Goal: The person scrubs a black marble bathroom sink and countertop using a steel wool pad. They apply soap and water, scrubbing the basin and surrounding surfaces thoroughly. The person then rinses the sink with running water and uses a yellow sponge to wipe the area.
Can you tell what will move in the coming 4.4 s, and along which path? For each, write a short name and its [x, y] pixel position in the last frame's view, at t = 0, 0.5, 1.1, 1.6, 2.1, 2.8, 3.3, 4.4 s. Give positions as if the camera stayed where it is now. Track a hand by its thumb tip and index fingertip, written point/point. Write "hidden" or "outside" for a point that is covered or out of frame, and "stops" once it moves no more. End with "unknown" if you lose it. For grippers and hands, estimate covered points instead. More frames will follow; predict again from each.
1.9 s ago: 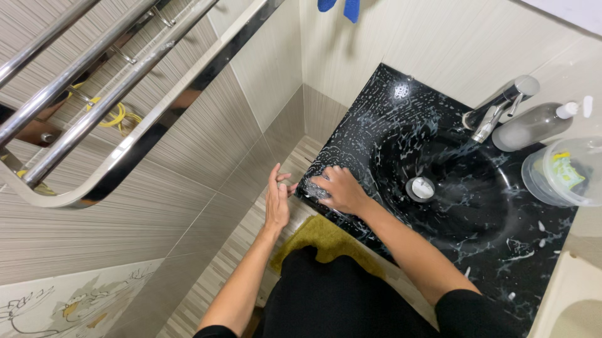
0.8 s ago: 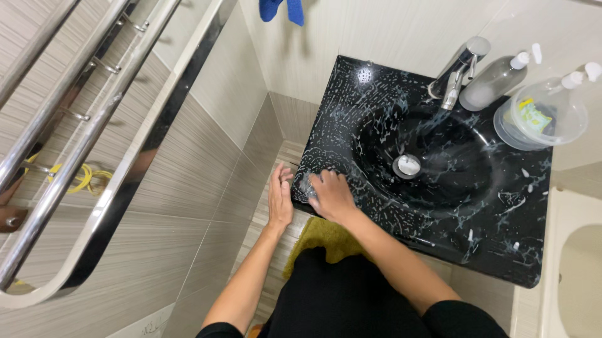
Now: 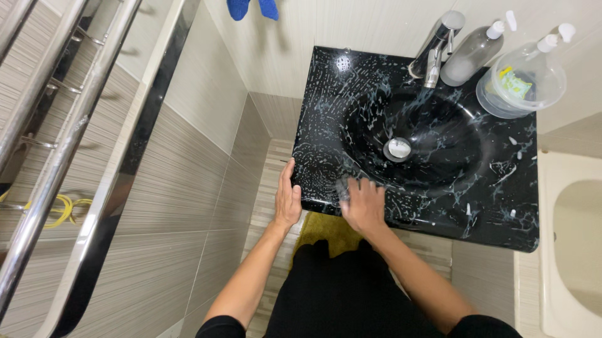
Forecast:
gray steel wool pad: [343, 189] [346, 197] [393, 198] [363, 203] [400, 226] [415, 244] [347, 221] [295, 212]
left hand: [296, 185]/[291, 160] [299, 184]/[292, 160] [300, 184]/[291, 161] [300, 185]/[291, 162] [310, 190]/[296, 171] [298, 195]/[278, 177] [272, 192]/[284, 179] [286, 211]/[285, 200]
right hand: [342, 202]/[350, 177] [345, 212]/[353, 186] [384, 215]/[401, 193] [358, 220]/[375, 196] [393, 242]/[409, 219] [406, 246]/[423, 237] [340, 225]/[348, 213] [339, 203]/[345, 183]

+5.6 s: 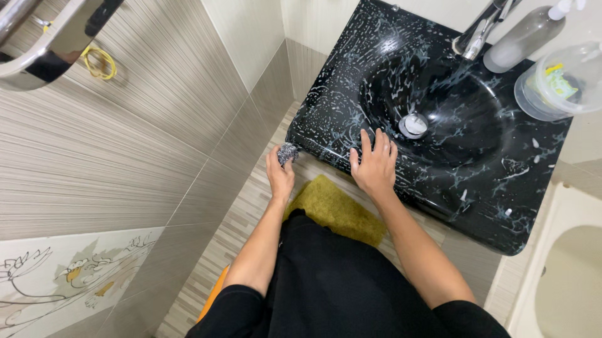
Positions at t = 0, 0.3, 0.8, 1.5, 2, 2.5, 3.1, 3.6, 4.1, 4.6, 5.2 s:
gray steel wool pad: [287, 154] [298, 152] [296, 156] [289, 141] [312, 163] [313, 162] [321, 165] [322, 169] [289, 148] [321, 169] [325, 171]
left hand: [289, 158]/[279, 145] [299, 159]/[292, 144] [298, 162]/[293, 148] [293, 146]/[283, 131] [314, 170]/[308, 154] [315, 169]/[308, 154] [321, 174]/[316, 158] [321, 175]/[319, 160] [290, 153]/[284, 139] [325, 174]/[317, 162] [328, 176]/[321, 163]
right hand: [353, 151]/[365, 131] [352, 152]/[363, 132] [399, 173]/[411, 157] [408, 177]/[419, 161] stops

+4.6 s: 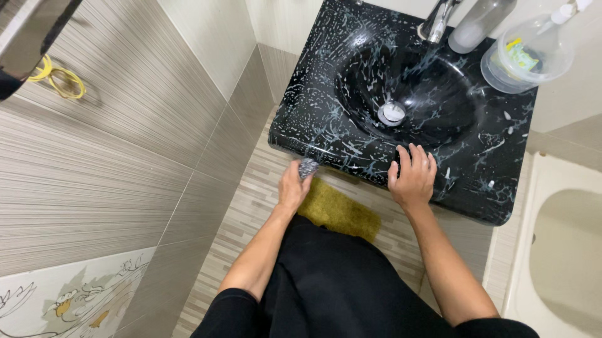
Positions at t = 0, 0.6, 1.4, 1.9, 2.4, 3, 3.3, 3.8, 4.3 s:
gray steel wool pad: [308, 168] [312, 169] [290, 150] [274, 143] [336, 173] [392, 198] [381, 199] [350, 179] [356, 179]
left hand: [312, 172]/[302, 162] [315, 174]/[307, 162] [293, 157]/[285, 139] [278, 148]/[268, 131] [336, 177]/[325, 162] [290, 116]/[288, 106] [289, 107]/[276, 79] [292, 108]/[281, 80] [291, 111]/[282, 82]
right hand: [394, 163]/[401, 146] [395, 163]/[401, 146] [395, 164]/[401, 147] [396, 162]/[402, 145] [350, 194]/[353, 178] [380, 197]/[403, 196] [372, 196]/[386, 203] [345, 176]/[356, 178] [350, 177]/[363, 180]

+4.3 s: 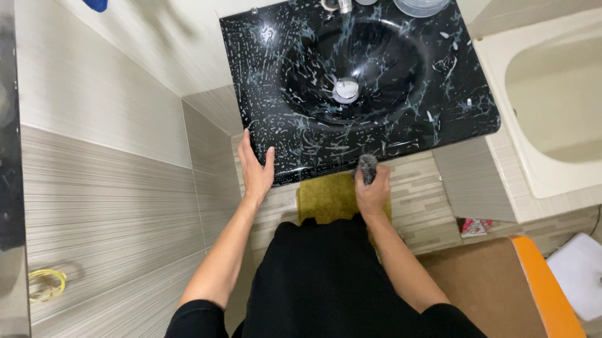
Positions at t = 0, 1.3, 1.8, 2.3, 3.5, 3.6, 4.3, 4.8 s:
gray steel wool pad: [367, 168] [318, 185] [337, 180] [371, 173] [331, 184] [352, 177] [340, 167] [367, 162]
right hand: [360, 170]/[373, 165] [321, 193]/[327, 181] [342, 185]/[349, 178] [367, 176]/[374, 170] [329, 191]/[338, 179] [350, 182]/[362, 172] [331, 172]/[334, 152] [360, 165]/[367, 147]

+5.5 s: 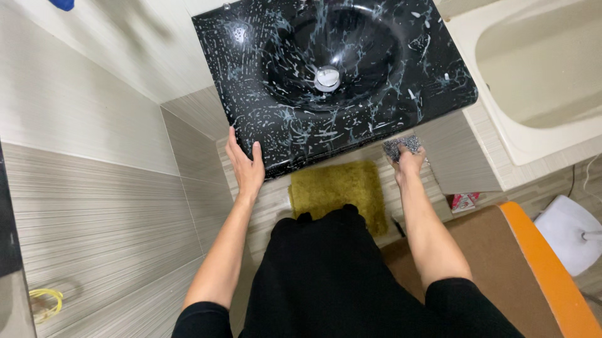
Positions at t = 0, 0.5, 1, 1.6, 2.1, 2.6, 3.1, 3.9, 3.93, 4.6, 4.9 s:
gray steel wool pad: [401, 147] [354, 158] [380, 151] [340, 168] [343, 166] [328, 169] [303, 177] [283, 187] [287, 184] [323, 145] [298, 150]
left hand: [256, 143]/[231, 127] [259, 144]/[232, 127] [261, 145]/[232, 128] [260, 146]/[233, 131] [246, 154]/[230, 139] [240, 162]/[226, 149] [236, 163]/[221, 151] [230, 168]/[222, 154] [230, 168]/[222, 154] [308, 165]/[300, 149] [295, 157]/[287, 146]
right hand: [401, 146]/[413, 143] [356, 159]/[362, 148] [383, 149]/[381, 137] [347, 166]/[344, 156] [345, 157]/[339, 149] [330, 160]/[325, 154] [305, 172]/[300, 168] [281, 178]/[273, 177] [287, 176]/[278, 175] [330, 134]/[315, 134] [305, 139]/[305, 131]

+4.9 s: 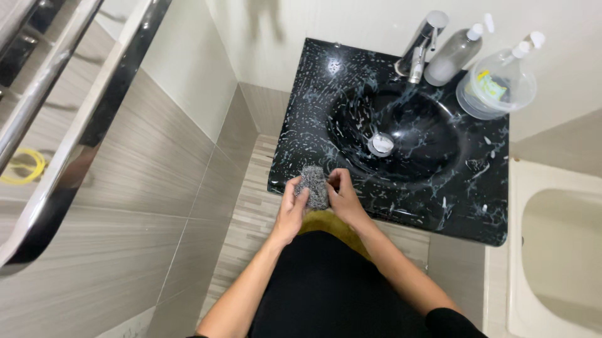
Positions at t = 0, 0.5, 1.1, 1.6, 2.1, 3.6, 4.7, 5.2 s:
gray steel wool pad: [313, 187] [253, 183] [258, 183] [254, 188] [255, 188] [258, 146] [268, 132] [269, 124]
left hand: [307, 191]/[307, 178] [249, 188]/[249, 166] [256, 176]/[256, 171] [254, 182]/[254, 174] [255, 182]/[255, 175] [265, 147]/[261, 144] [274, 130]/[271, 125] [276, 122]/[272, 117]
right hand: [325, 183]/[329, 176] [337, 171]/[343, 156] [336, 170]/[341, 157] [336, 169]/[342, 157] [337, 168]/[343, 156] [336, 166]/[342, 154] [326, 158]/[338, 144] [314, 139]/[331, 122]

